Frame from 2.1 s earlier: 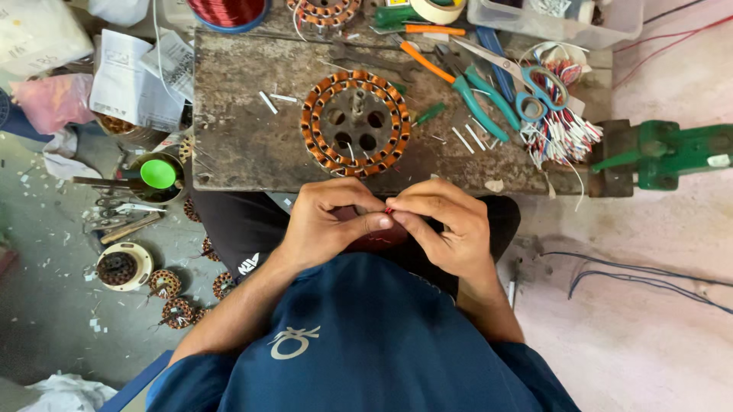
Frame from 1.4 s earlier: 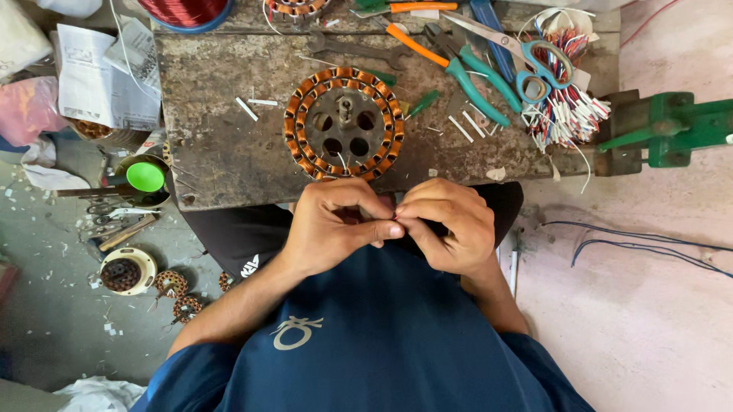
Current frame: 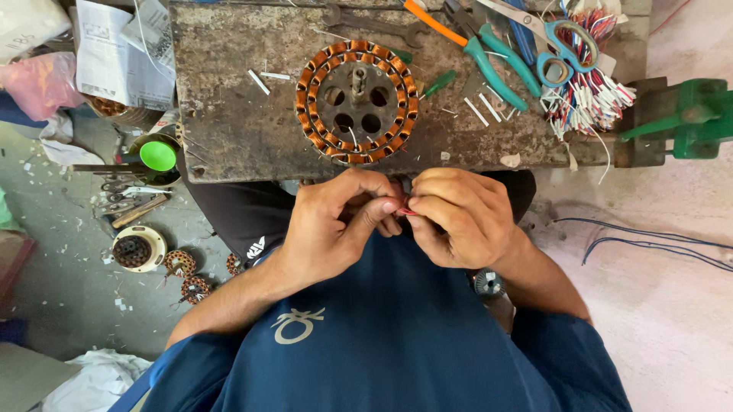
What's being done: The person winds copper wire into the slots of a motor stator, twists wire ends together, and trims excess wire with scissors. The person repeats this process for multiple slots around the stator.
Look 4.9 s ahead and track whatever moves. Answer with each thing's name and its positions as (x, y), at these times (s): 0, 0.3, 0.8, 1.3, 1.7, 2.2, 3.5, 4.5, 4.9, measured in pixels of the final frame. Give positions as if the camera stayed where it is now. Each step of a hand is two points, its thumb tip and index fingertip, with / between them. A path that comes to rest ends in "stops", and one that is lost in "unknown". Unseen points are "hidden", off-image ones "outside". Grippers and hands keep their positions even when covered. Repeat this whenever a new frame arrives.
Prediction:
short red wire: (407, 212) (395, 206) (536, 238) (464, 59) (289, 13) (240, 41) stops
short black wire: hidden hidden hidden hidden hidden hidden (581, 211) (516, 352) (492, 356)
short black wire: hidden hidden hidden hidden hidden hidden (227, 97) (244, 134) (253, 154)
left hand: (394, 203)/(393, 194) (376, 190)/(375, 183) (65, 107)/(78, 120) (101, 78)/(99, 87) (115, 144)/(124, 147) (193, 148)/(195, 142) (248, 95)/(232, 85) (361, 153)/(365, 149) (367, 128)/(364, 127)
right hand: (402, 203)/(416, 196) (412, 205)/(419, 199) (580, 199)/(579, 191) (527, 34)/(519, 39) outside (277, 51)/(259, 24) (683, 172)/(670, 155) (463, 181)/(480, 178) (371, 150)/(373, 140)

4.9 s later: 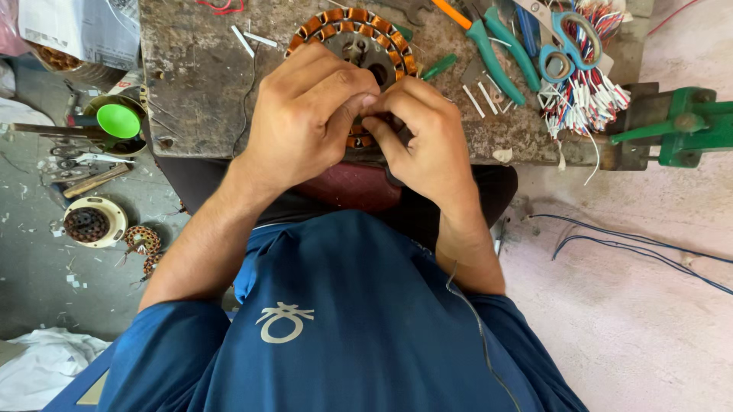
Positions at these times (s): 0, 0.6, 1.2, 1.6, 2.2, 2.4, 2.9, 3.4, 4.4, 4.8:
short black wire: (483, 338) (483, 338) (428, 283) (347, 348) (405, 330) (404, 263) (406, 198) (403, 208) (393, 180) hidden
left hand: (370, 97)/(368, 94) (359, 108)/(357, 80) (292, 83)/(282, 80) (294, 80)/(282, 80) (300, 92)/(287, 87) (327, 162)/(314, 142) (383, 223)/(396, 208) (387, 227)/(397, 222) (379, 204)/(389, 156) (271, 67)/(272, 1)
right hand: (369, 123)/(373, 112) (384, 111)/(390, 104) (553, 384)/outside (568, 352)/(568, 410) (523, 320)/(539, 351) (449, 272)/(464, 288) (403, 211)/(411, 198) (402, 213)/(410, 206) (406, 192)/(401, 177) (386, 149)/(364, 130)

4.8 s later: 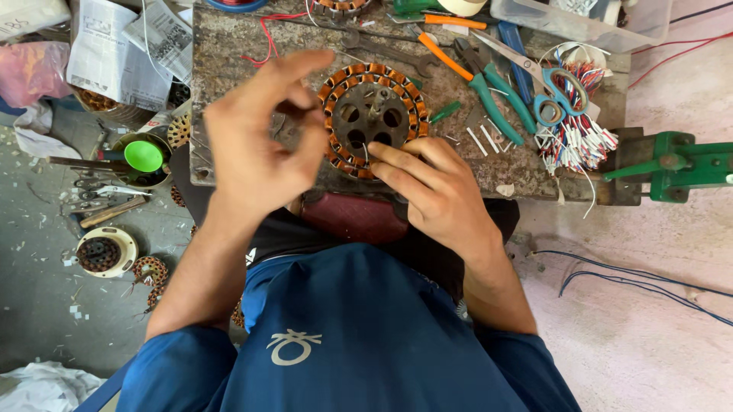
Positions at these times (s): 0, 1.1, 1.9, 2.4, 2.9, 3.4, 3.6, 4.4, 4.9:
left hand: (310, 113)/(319, 65) (373, 87)/(380, 85) (383, 157)/(388, 150) (384, 157)/(385, 149) (392, 163)/(392, 150) (388, 161)/(387, 149) (388, 160)/(386, 150) stops
right hand: (399, 183)/(381, 166) (397, 175)/(380, 155) (400, 150)/(405, 143) (398, 147)/(403, 139) (399, 144)/(403, 135) (405, 159)/(407, 153) (403, 167)/(400, 157) (408, 173)/(404, 160) (400, 151)/(404, 146)

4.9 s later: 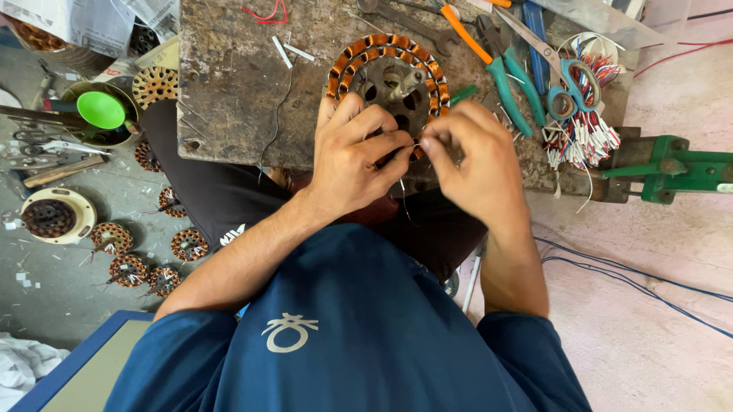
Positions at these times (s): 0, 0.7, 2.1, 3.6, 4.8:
copper-wound motor stator: (387, 95) (384, 89) (375, 91) stops
right hand: (423, 139)/(430, 134) (419, 156)/(426, 150) (410, 161)/(417, 153) (412, 137)/(418, 131) (414, 135)/(421, 130)

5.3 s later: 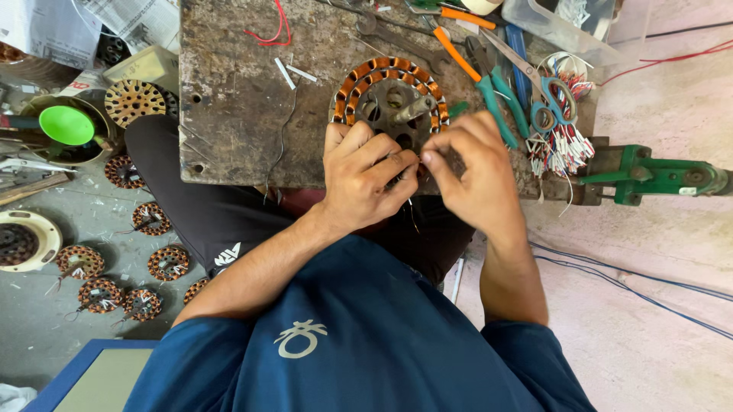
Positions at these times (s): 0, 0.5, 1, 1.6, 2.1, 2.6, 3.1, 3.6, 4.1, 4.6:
copper-wound motor stator: (389, 114) (391, 113) (391, 118) (405, 124) (415, 127) (413, 126) (409, 127) (411, 126) stops
blue-handled scissors: (536, 79) (536, 79) (536, 79) (544, 88) (572, 102) (477, 261) (459, 249) (455, 247) (562, 151) (577, 134)
right hand: (424, 154)/(431, 148) (425, 162)/(431, 157) (422, 154)/(429, 147) (552, 137)/(567, 126) (570, 135)/(590, 114) (524, 295)/(461, 305) (491, 272)/(447, 292) (489, 267)/(451, 291) (550, 175)/(557, 178) (490, 160)/(481, 150)

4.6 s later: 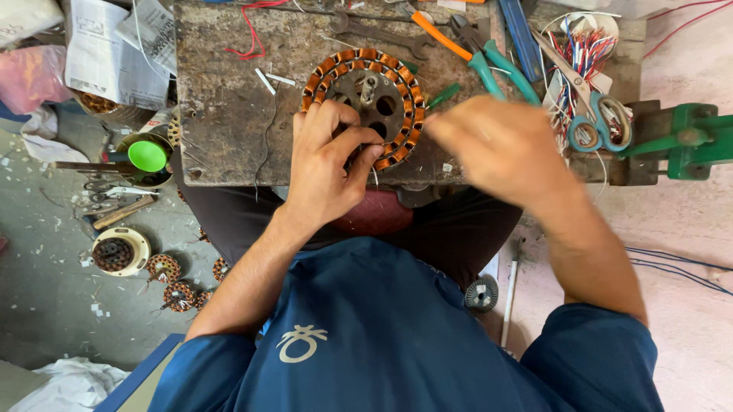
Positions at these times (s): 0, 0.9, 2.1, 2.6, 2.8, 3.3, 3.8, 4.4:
copper-wound motor stator: (364, 109) (360, 108) (367, 109) (375, 114) (374, 114) (373, 117) (378, 116) (374, 111)
left hand: (378, 152)/(377, 142) (378, 156)/(373, 144) (374, 156)/(374, 143) (369, 156)/(358, 140) (371, 150)/(357, 120) (380, 65)/(360, 43) (239, 69)/(227, 50) (293, 117)/(272, 111)
right hand: (455, 134)/(437, 123) (390, 145)/(394, 138) (387, 144)/(394, 140) (397, 153)/(404, 138) (383, 151)/(392, 138) (380, 131)/(394, 118) (365, 182)/(451, 90) (361, 149)/(434, 70)

